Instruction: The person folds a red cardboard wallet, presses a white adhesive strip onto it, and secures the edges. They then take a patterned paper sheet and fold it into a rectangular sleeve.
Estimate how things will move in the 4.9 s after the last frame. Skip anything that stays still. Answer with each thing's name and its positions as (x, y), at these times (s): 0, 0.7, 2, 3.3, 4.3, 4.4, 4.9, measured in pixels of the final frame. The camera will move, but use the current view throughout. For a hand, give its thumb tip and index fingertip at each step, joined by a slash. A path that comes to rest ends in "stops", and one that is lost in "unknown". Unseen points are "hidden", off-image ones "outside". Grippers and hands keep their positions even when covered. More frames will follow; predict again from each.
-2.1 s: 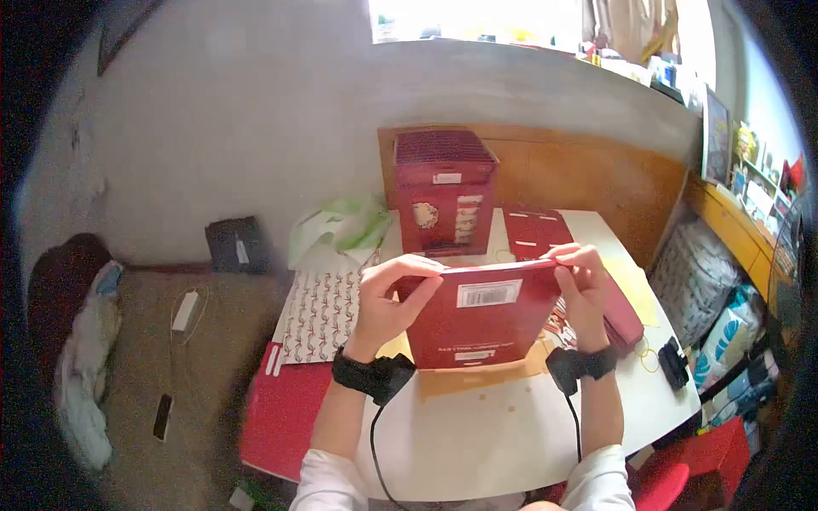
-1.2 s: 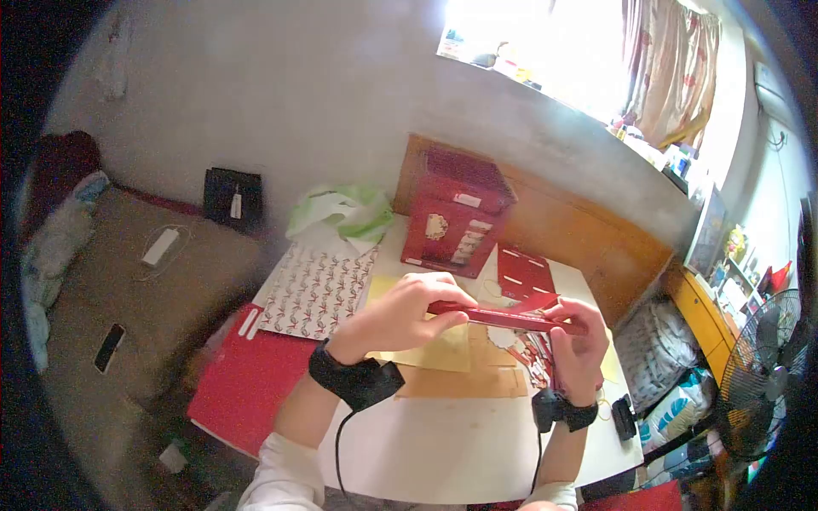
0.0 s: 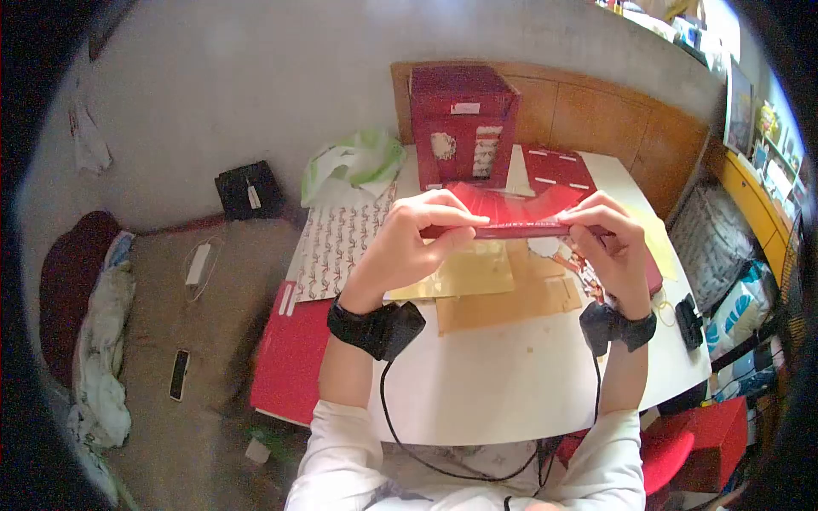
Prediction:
red cardboard wallet package: (515, 212) (524, 214) (532, 200) (538, 202) (549, 177) (550, 170) (490, 135)
left hand: (467, 238)/(482, 221) (454, 183)/(458, 185) (463, 195)/(457, 197) (466, 200)/(459, 200) (447, 179)/(431, 160) (475, 190)/(484, 176) (453, 189)/(463, 172)
right hand: (571, 228)/(565, 221) (593, 202)/(598, 187) (600, 200)/(605, 205) (604, 209)/(609, 207) (599, 235)/(623, 226) (573, 255)/(606, 242) (514, 267)/(518, 250)

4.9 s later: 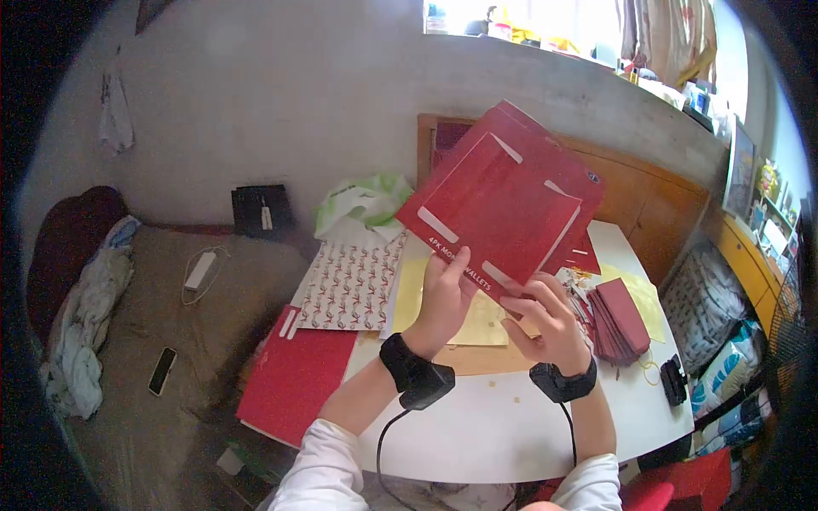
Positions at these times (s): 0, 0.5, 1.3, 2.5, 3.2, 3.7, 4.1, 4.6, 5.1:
red cardboard wallet package: (501, 202) (497, 210) (525, 255) (506, 264) (512, 304) (513, 381) (503, 390) stops
left hand: (463, 246)/(473, 232) (448, 238)/(451, 220) (458, 240)/(454, 223) (512, 320)/(525, 258) (512, 328)/(519, 271) (506, 399)/(513, 348) (500, 402)/(501, 359) (502, 400)/(494, 372) (496, 402)/(495, 370)
right hand: (507, 320)/(513, 305) (550, 288)/(555, 288) (585, 274)/(586, 249) (553, 292)/(543, 273) (553, 298)/(539, 287) (557, 373)/(543, 363) (547, 378)/(531, 372) (557, 363)/(554, 355) (514, 401)/(512, 370)

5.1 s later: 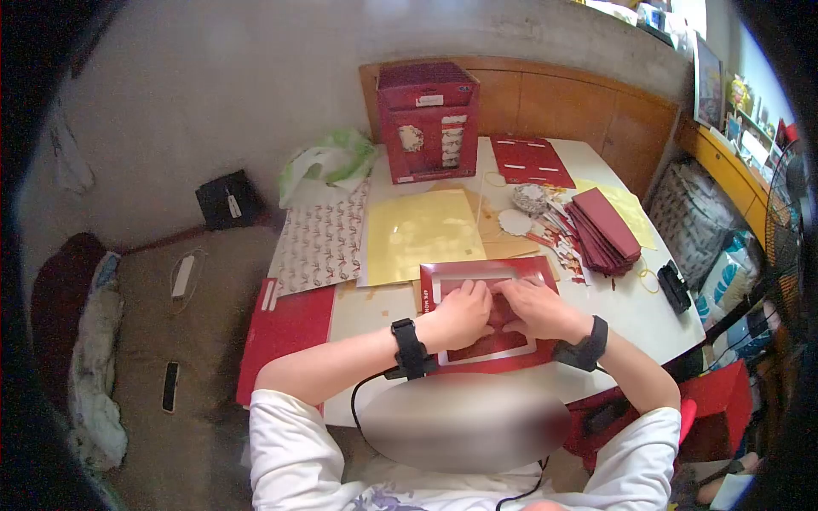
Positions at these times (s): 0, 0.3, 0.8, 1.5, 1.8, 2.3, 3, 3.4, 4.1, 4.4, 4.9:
red cardboard wallet package: (492, 314) (489, 318) (490, 322) (489, 323) (491, 324) (492, 324) (490, 324) (491, 309) (503, 315) (518, 327) (586, 330)
left hand: (490, 330)/(481, 296) (467, 334)/(463, 301) (464, 326)/(472, 305) (459, 324)/(469, 295) (463, 326)/(486, 290) (467, 337)/(476, 314) (474, 340)/(484, 313) (461, 322)/(477, 292) (476, 330)/(525, 308) (511, 327)/(545, 328) (419, 296)/(426, 271)
right hand: (508, 326)/(499, 292) (508, 327)/(499, 294) (508, 323)/(499, 304) (505, 332)/(492, 306) (506, 328)/(501, 308) (506, 332)/(494, 313) (504, 332)/(496, 315) (510, 333)/(501, 300) (565, 298)/(541, 252) (549, 316)/(520, 284) (629, 326)/(622, 308)

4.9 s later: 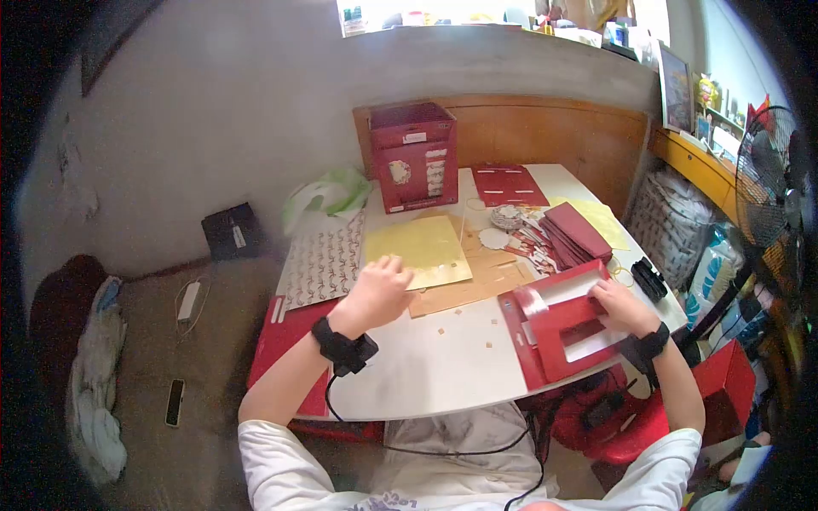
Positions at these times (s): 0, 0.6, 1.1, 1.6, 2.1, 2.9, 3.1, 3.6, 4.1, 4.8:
red cardboard wallet package: (565, 324) (584, 319) (591, 317) stops
bow-patterned paper sheet: (325, 263) (325, 263) (325, 263) (325, 263) (325, 263) (324, 258) (323, 258) (317, 223) (453, 201) (459, 275)
left hand: (411, 296)/(415, 275) (355, 303)/(333, 300) (354, 295)/(343, 286) (351, 289)/(344, 282) (349, 291)/(343, 280) (347, 296)/(341, 280) (344, 292)/(342, 282) (291, 227)/(290, 226) (368, 237)/(374, 237) (417, 246)/(427, 249)
right hand: (604, 314)/(594, 299) (614, 313)/(604, 298) (477, 318)/(468, 297) (448, 315)/(438, 302) (449, 316)/(443, 306) (428, 308)/(425, 310) (441, 288)/(439, 289) (451, 279)/(448, 282) (504, 235)/(497, 223) (506, 251)/(496, 243)

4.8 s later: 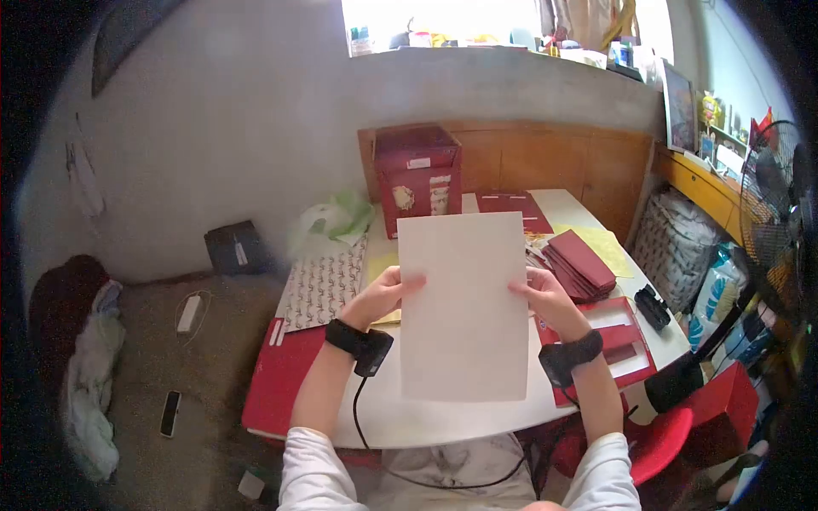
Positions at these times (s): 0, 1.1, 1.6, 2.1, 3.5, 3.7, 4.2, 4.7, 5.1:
bow-patterned paper sheet: (463, 307) (470, 350) (466, 360) (462, 368) (475, 322) (478, 323) (461, 290) (438, 293) (430, 301)
left hand: (421, 278)/(431, 281) (444, 326)/(446, 335) (446, 333)/(427, 340) (484, 320)/(465, 336) (441, 325)/(449, 314) (440, 321)/(450, 311) (418, 299)/(443, 286) (418, 304)/(436, 277) (427, 296)/(435, 287)
right hand: (511, 284)/(501, 276) (517, 306)/(497, 316) (495, 308)/(499, 318) (486, 311)/(496, 321) (523, 273)/(513, 278) (513, 323)/(505, 304) (492, 305)/(489, 286) (448, 329)/(442, 308) (466, 368)/(455, 349)

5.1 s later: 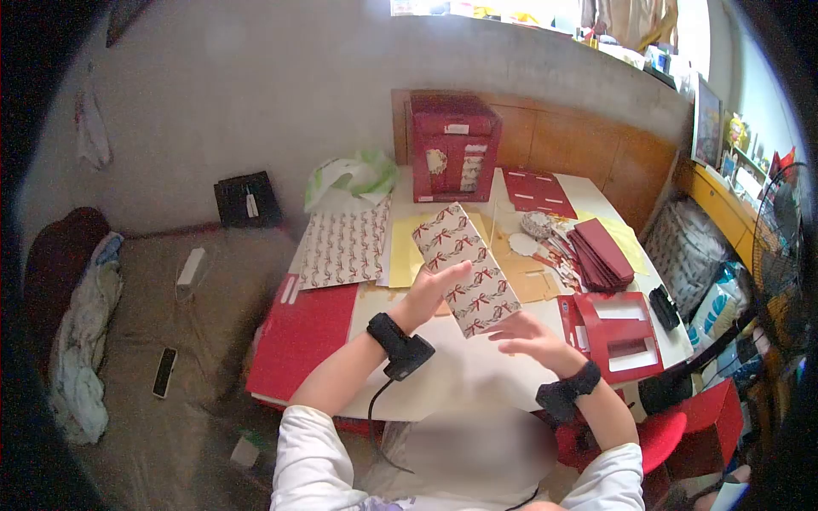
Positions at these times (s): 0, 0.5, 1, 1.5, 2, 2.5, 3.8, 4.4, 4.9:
bow-patterned paper sheet: (465, 270) (483, 334) (485, 317) (477, 290) (479, 270) (479, 252) (469, 268) stops
bow-patterned paper sheet: (345, 247) (345, 247) (345, 247) (345, 247) (345, 247) (345, 247) (359, 215) (511, 238) (489, 312)
left hand: (467, 264)/(473, 256) (483, 289)/(492, 286) (475, 285)/(484, 295) (473, 277)/(474, 299) (474, 287)/(475, 306) (474, 285)/(466, 316) (344, 208)/(337, 211) (411, 229)/(423, 226) (457, 274)/(460, 273)
right hand: (501, 342)/(489, 321) (504, 297)/(495, 307) (501, 300)/(489, 311) (490, 297)/(480, 308) (499, 295)/(486, 318) (502, 294)/(495, 325) (526, 268)/(525, 274) (553, 264)/(547, 254) (534, 287)/(528, 274)

